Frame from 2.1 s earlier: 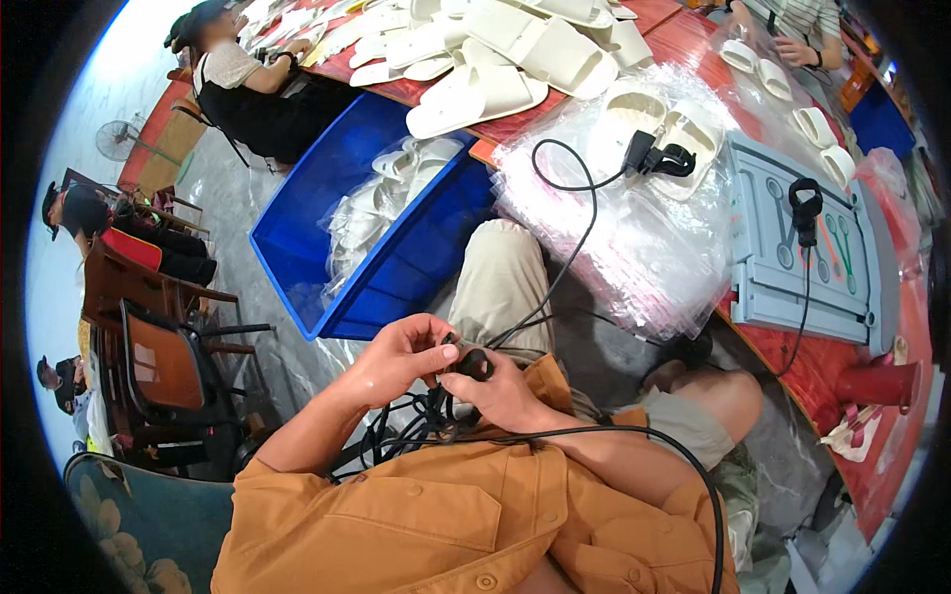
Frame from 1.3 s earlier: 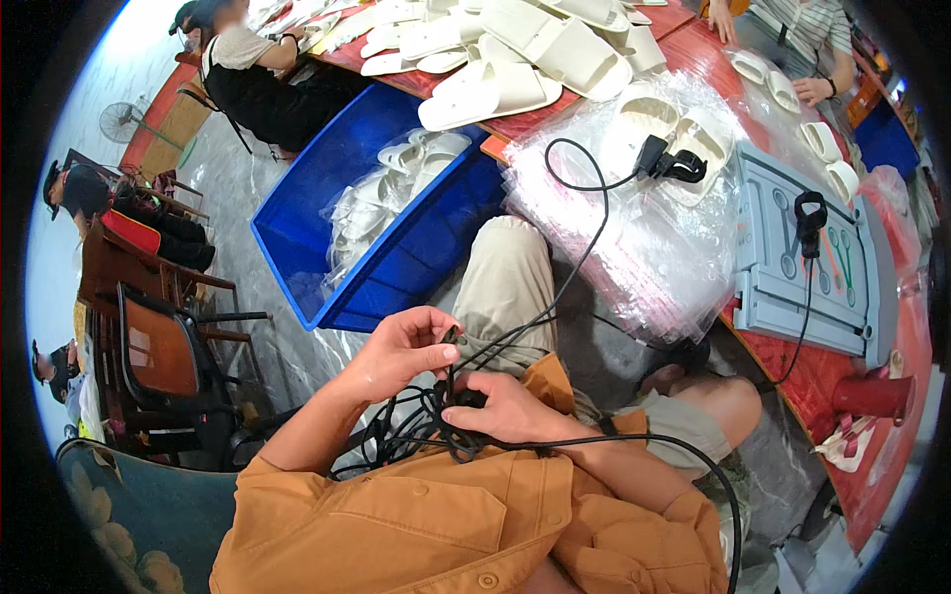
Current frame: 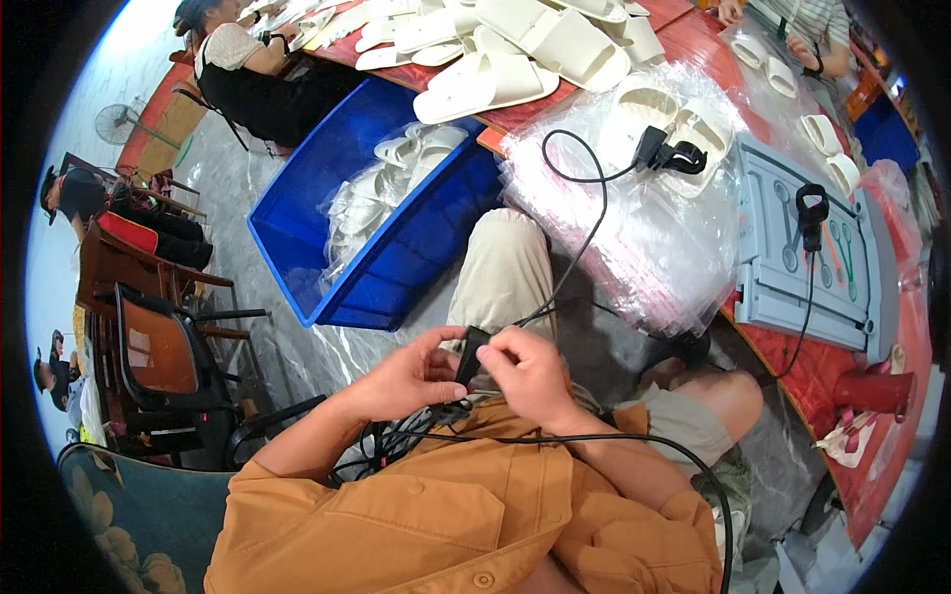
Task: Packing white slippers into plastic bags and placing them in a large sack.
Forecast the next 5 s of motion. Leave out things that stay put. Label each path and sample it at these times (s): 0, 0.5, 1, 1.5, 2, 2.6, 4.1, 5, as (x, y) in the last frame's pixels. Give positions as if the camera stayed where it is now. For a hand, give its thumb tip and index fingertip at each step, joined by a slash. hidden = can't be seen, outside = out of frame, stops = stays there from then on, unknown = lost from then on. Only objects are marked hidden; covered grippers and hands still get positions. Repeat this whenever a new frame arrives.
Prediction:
left hand: (464, 388)/(469, 336) (478, 389)/(491, 373) (499, 352)/(506, 335) (497, 381)/(502, 386) (475, 369)/(471, 382) (554, 390)/(550, 413) (483, 388)/(494, 389) (638, 504)/(639, 486)
right hand: (486, 348)/(493, 355) (527, 326)/(524, 339) (497, 365)/(498, 337) (495, 386)/(493, 360) (519, 402)/(520, 382) (614, 387)/(614, 377) (699, 406)/(711, 393) (633, 501)/(651, 494)

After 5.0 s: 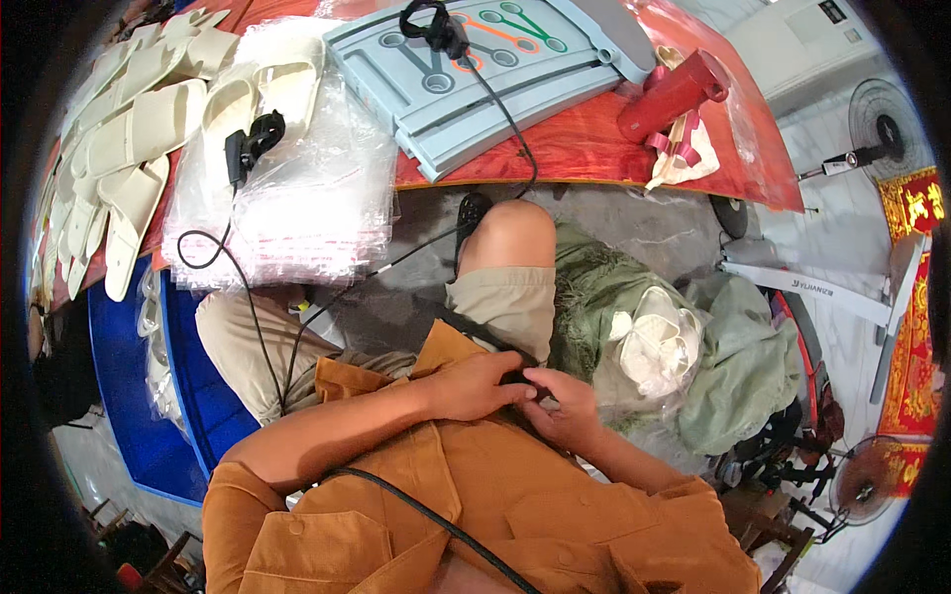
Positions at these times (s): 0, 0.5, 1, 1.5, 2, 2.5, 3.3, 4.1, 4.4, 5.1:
left hand: (529, 395)/(519, 376) (509, 399)/(517, 374) (504, 407)/(520, 377) (502, 405)/(514, 378) (510, 402)/(519, 375) (509, 394)/(513, 372) (483, 353)/(489, 344) (462, 326)/(472, 316) (469, 328)/(471, 317) (519, 395)/(521, 378)
right hand: (525, 395)/(531, 377) (525, 404)/(539, 400) (519, 408)/(525, 403) (518, 404)/(518, 399) (525, 389)/(527, 367) (519, 385)/(524, 364) (486, 387)/(490, 362) (480, 365)/(492, 352) (489, 366)/(488, 342) (541, 369)/(515, 351)

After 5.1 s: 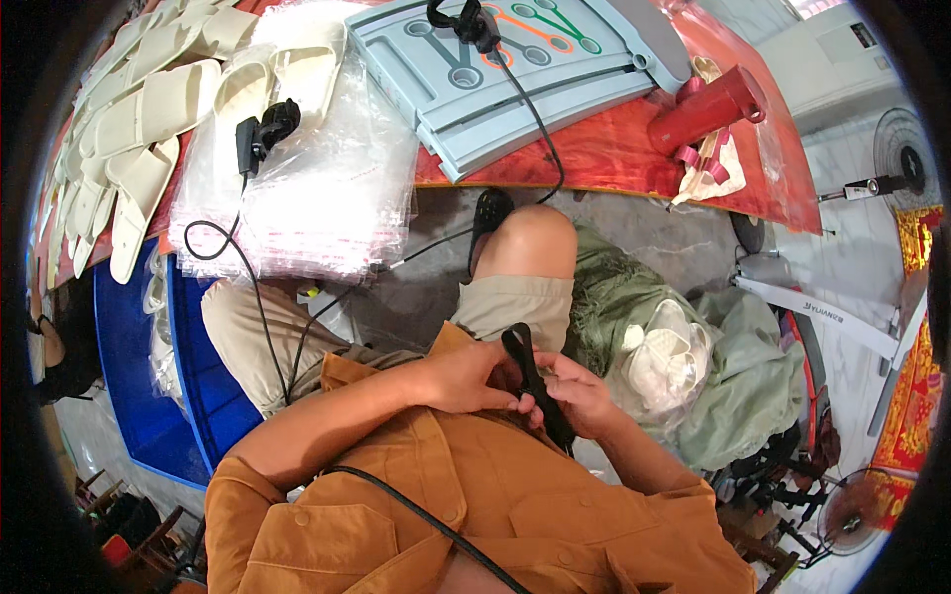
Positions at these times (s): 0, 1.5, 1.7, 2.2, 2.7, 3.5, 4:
left hand: (524, 406)/(528, 388) (505, 427)/(512, 410) (507, 421)/(505, 409) (511, 415)/(513, 399) (510, 411)/(515, 393) stops
right hand: (549, 380)/(524, 359) (552, 418)/(537, 436) (548, 414)/(534, 434) (557, 374)/(552, 370) (541, 418)/(553, 403) (551, 384)/(560, 379) (545, 406)/(557, 404)

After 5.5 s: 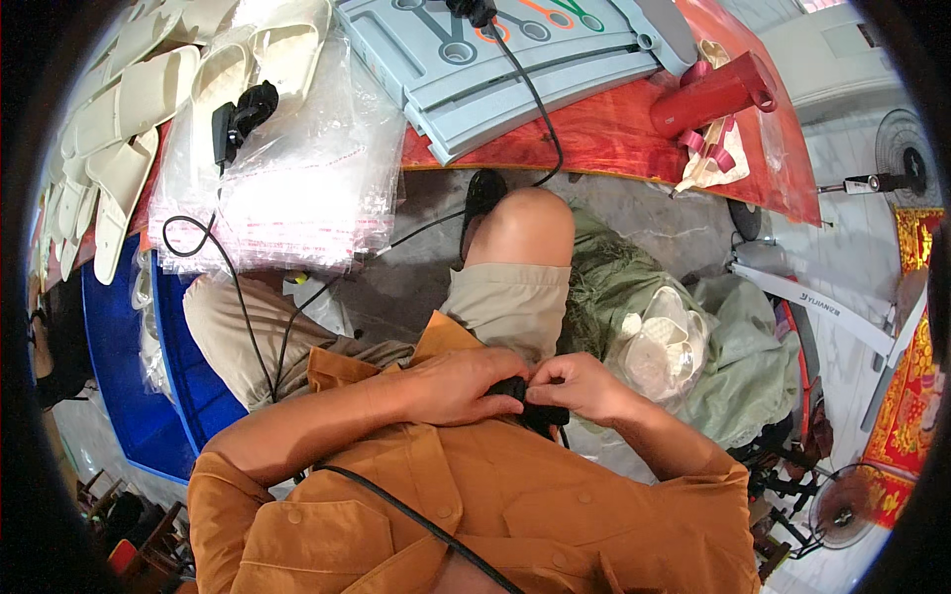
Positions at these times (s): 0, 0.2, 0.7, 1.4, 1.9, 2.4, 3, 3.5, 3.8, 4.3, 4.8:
left hand: (517, 412)/(524, 381) (518, 401)/(521, 371) (516, 399)/(524, 370) (494, 380)/(495, 357) (496, 356)/(502, 348) (441, 364)/(449, 348) (328, 451)/(309, 442) (322, 432)/(308, 414) (353, 417)/(349, 405) (361, 413)/(370, 399) (364, 428)/(371, 404)
right hand: (527, 397)/(531, 396) (536, 385)/(540, 379) (528, 399)/(534, 381) (542, 397)/(551, 372) (535, 400)/(545, 373) (491, 398)/(488, 357) (447, 333)/(434, 334) (443, 356)/(428, 346) (420, 362)/(415, 357) (393, 360)/(403, 377) (392, 365)/(396, 370)

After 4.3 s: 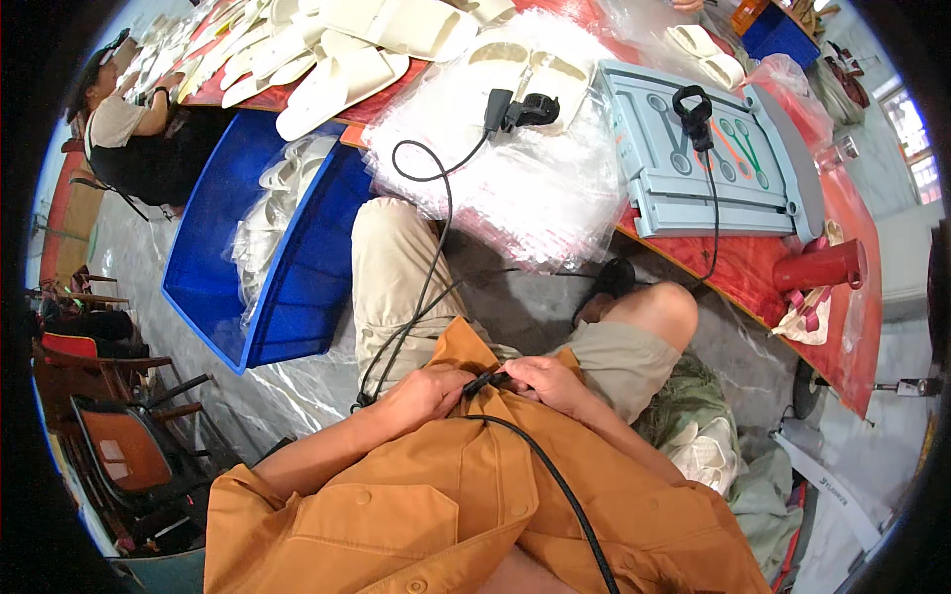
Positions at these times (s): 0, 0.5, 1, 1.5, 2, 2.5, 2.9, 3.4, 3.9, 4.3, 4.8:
left hand: (460, 388)/(474, 381) (456, 401)/(474, 385) (455, 405)/(476, 382) (455, 404)/(471, 388) (364, 404)/(368, 402) (314, 462)/(316, 458) (330, 476)/(332, 471) (344, 451)/(349, 443) (372, 433)/(370, 418) (395, 419)/(403, 395) (481, 130)/(477, 94)
right hand: (509, 362)/(506, 380) (505, 366)/(501, 373) (511, 359)/(501, 370) (487, 388)/(483, 386) (527, 412)/(521, 401) (530, 408)/(527, 405) (533, 411)/(533, 409) (581, 449)/(574, 447) (598, 406)/(595, 405) (618, 379)/(614, 386) (620, 187)/(620, 179)

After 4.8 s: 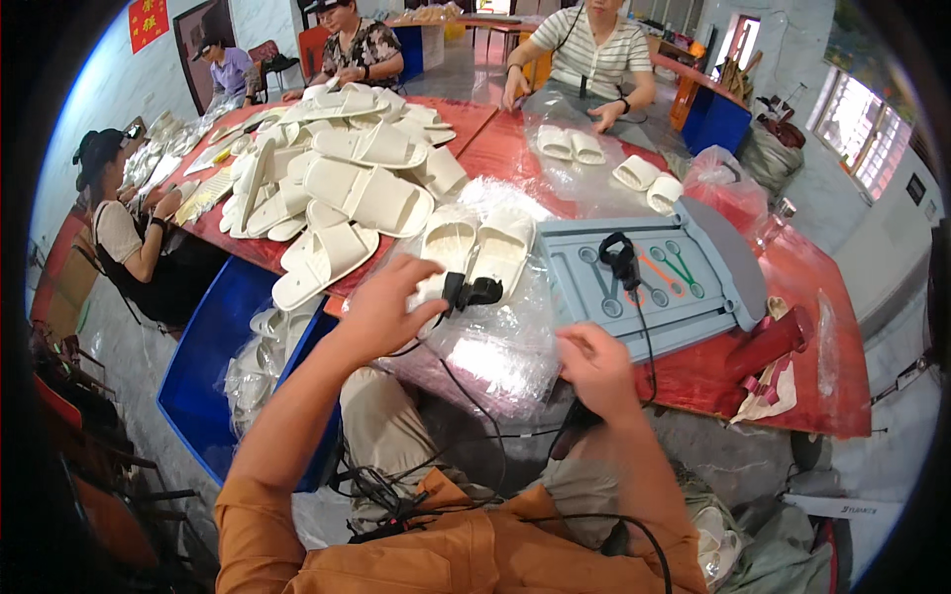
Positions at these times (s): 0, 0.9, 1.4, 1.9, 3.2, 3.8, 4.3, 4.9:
black wrist camera with strap: (470, 291) (487, 306) (496, 293) (486, 304) (498, 322) (519, 337) (499, 351) (491, 343)
left hand: (437, 313)/(432, 281) (469, 335)/(463, 280) (468, 307)/(488, 296) (473, 323)/(459, 277) (483, 337)/(509, 343) (494, 352)/(498, 326) (494, 346)/(485, 336) (483, 326)/(485, 349)
right hand: (557, 345)/(558, 336) (513, 326)/(523, 310) (499, 336)/(512, 312) (502, 343)/(514, 311) (523, 345)/(534, 321) (532, 340)/(544, 312) (522, 364)/(518, 335) (515, 390)/(507, 392)

